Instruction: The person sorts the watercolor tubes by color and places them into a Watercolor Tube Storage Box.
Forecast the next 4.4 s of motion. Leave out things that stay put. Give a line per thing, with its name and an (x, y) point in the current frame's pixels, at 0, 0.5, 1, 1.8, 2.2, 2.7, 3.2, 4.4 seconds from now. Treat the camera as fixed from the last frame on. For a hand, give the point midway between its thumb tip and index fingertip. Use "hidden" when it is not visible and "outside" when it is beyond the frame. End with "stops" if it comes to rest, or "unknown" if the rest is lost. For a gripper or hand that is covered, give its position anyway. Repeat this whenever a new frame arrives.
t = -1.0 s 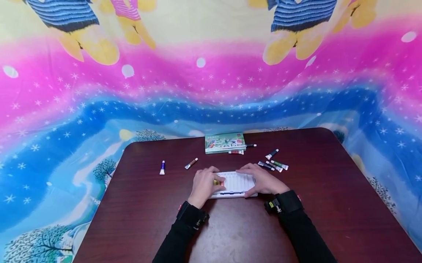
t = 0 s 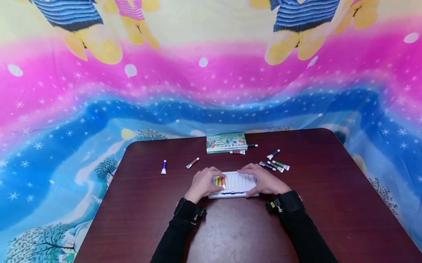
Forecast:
red paint tube: (237, 152) (237, 152) (237, 152) (236, 152) (234, 157) (237, 151) (238, 151) (227, 180)
right hand: (241, 184) (241, 184) (241, 184) (238, 154) (238, 159) (234, 151) (236, 151) (226, 181)

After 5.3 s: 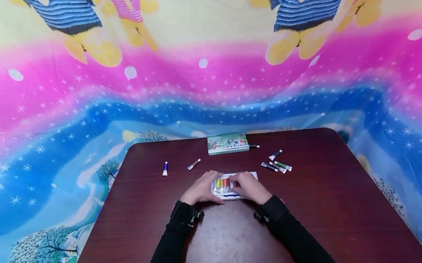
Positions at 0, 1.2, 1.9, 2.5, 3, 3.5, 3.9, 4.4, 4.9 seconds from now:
violet-blue paint tube: (166, 169) (166, 169) (166, 169) (166, 169) (166, 168) (174, 170) (188, 160) (201, 163) (231, 180)
left hand: (225, 188) (225, 188) (225, 188) (217, 178) (168, 169) (177, 168) (190, 160) (206, 164) (235, 181)
right hand: (229, 186) (229, 186) (247, 186) stops

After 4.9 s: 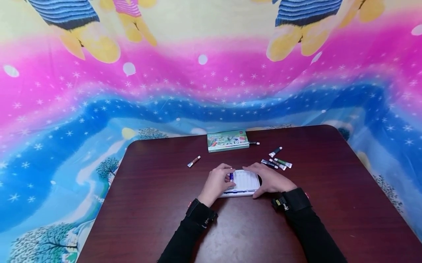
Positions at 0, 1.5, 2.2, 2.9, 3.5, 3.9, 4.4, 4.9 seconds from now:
left hand: (235, 178) (235, 181) (219, 186) stops
right hand: (247, 183) (248, 183) (248, 183) (249, 182) (274, 159) (280, 160) (274, 170) (276, 165)

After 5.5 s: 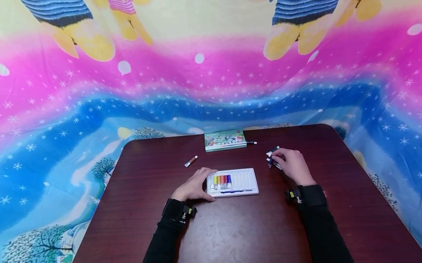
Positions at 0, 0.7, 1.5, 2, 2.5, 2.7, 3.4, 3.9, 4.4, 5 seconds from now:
dark navy paint tube: (270, 163) (257, 167) (259, 163) (266, 159) (265, 166) (264, 166) (267, 155) (270, 152) (268, 154) (264, 152)
right hand: (274, 157) (260, 162) (255, 162) (260, 158) (261, 167) (262, 167) (266, 153) (265, 150) (261, 152) (258, 152)

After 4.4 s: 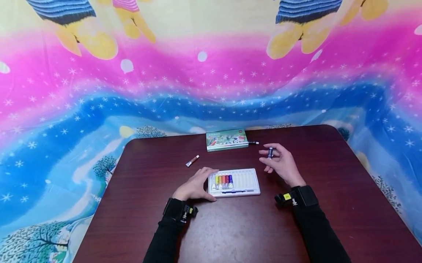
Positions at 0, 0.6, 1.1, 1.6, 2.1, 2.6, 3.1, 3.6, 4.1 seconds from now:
dark navy paint tube: (270, 153) (266, 152) (264, 154) (259, 156) (240, 172) (235, 177) stops
right hand: (263, 152) (260, 152) (257, 152) (254, 150) (236, 169) (231, 177) (232, 179) stops

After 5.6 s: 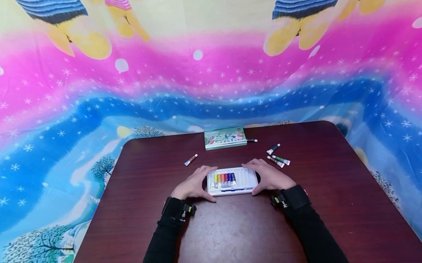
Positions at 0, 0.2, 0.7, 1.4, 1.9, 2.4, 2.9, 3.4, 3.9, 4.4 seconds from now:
dark teal-green paint tube: (273, 149) (273, 149) (273, 149) (273, 149) (273, 149) (273, 149) (271, 150) (270, 155) (270, 149) (256, 146)
left hand: (217, 184) (215, 177) (195, 161) (215, 174) (221, 183) stops
right hand: (247, 180) (247, 180) (247, 180) (247, 176) (275, 156) (272, 162) (273, 149) (273, 156) (270, 149) (256, 143)

